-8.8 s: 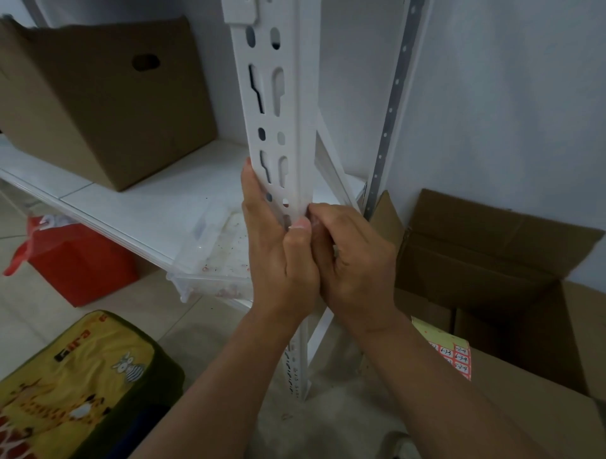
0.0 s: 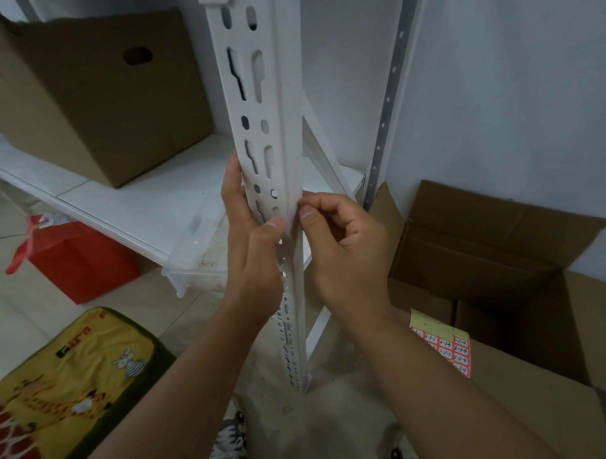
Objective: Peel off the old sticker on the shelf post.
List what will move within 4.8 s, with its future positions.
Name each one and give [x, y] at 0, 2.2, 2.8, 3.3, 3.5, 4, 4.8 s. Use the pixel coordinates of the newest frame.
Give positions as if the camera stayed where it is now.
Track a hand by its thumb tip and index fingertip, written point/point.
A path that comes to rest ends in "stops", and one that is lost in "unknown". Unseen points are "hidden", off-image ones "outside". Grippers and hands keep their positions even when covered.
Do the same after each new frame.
small red and white sticker scrap: hidden [303, 203] [317, 211] [331, 218] [333, 226] hidden hidden
right hand: [307, 206]/[296, 202] [305, 203]/[305, 201] [298, 214]/[302, 220] [344, 215]/[323, 230] [352, 216]/[328, 232] [349, 217]/[311, 226] [318, 216]/[301, 224]

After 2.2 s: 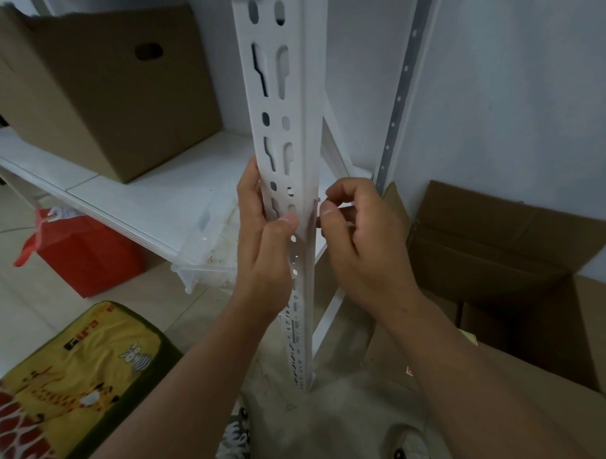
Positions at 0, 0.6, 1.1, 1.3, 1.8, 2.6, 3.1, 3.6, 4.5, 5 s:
small red and white sticker scrap: [318, 202] [333, 210] [347, 217] [350, 225] hidden hidden hidden hidden hidden hidden
left hand: [290, 218]/[266, 154] [290, 223]/[271, 154] [332, 231]/[308, 187] [348, 227]/[342, 205] [329, 226]/[322, 231] [239, 205]/[248, 241] [253, 230]/[250, 254] [310, 210]/[251, 147] [309, 205]/[247, 149] [314, 191]/[248, 148]
right hand: [321, 201]/[321, 199] [312, 212]/[316, 218] [361, 214]/[340, 228] [370, 215]/[346, 231] [366, 216]/[327, 225] [332, 215]/[315, 222] [329, 219]/[311, 230] [334, 210]/[310, 226] [351, 210]/[326, 242] [356, 208]/[318, 241]

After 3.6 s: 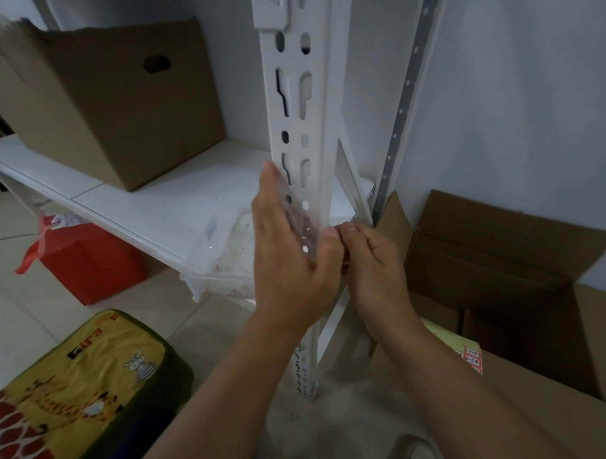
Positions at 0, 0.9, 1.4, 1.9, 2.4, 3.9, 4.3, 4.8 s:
left hand: [324, 223]/[268, 162] [322, 217]/[264, 164] [328, 204]/[265, 163] [331, 206]/[274, 167] [328, 210]/[267, 163] [299, 214]/[276, 163] [277, 202]/[310, 201] [282, 199]/[311, 194]
right hand: [345, 222]/[321, 237] [362, 222]/[339, 254] [368, 220]/[331, 252] [371, 217]/[336, 254] [369, 217]/[333, 262] [338, 229]/[334, 208] [330, 232]/[327, 219] [331, 239]/[325, 234]

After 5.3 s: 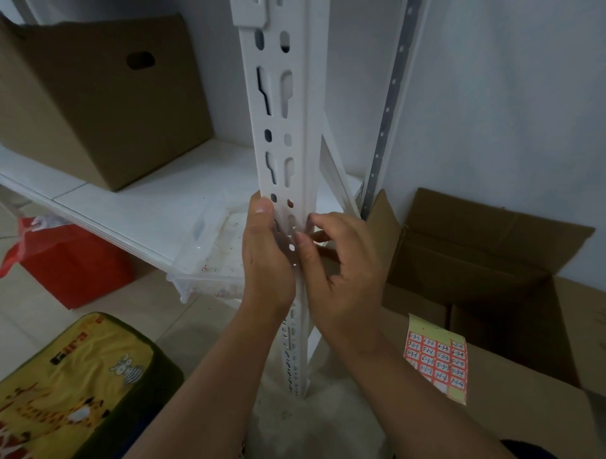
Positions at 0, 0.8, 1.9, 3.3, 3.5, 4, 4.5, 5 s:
right hand: [304, 234]/[314, 217] [296, 238]/[315, 209] [314, 233]/[317, 215] [318, 237]/[315, 225] [320, 224]/[319, 210] [315, 234]/[315, 217] [314, 239]/[315, 222] [320, 228]/[316, 213]

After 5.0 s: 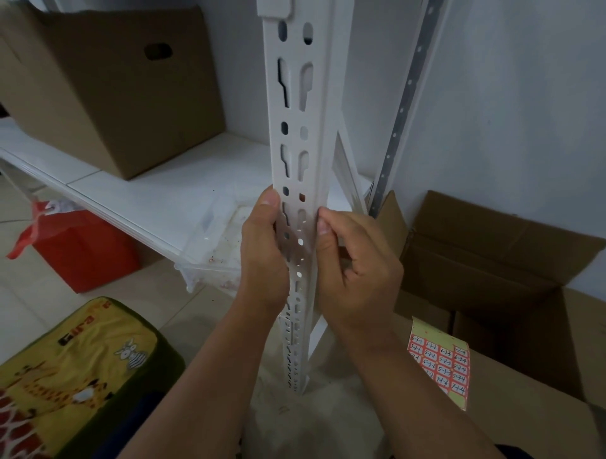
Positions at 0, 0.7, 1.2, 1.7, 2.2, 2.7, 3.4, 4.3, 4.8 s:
left hand: [275, 194]/[317, 195] [275, 196]/[313, 193] [274, 196]/[314, 200] [275, 198]/[310, 205] [275, 195]/[314, 206] [273, 198]/[309, 200] [269, 197]/[307, 205] [270, 197]/[310, 196] [278, 197]/[309, 196]
right hand: [330, 223]/[327, 209] [325, 235]/[327, 217] [322, 243]/[324, 223] [322, 244]/[323, 227] [321, 241]/[324, 222] [320, 242]/[322, 225] [328, 234]/[328, 231] [318, 227]/[315, 230] [322, 224]/[314, 228]

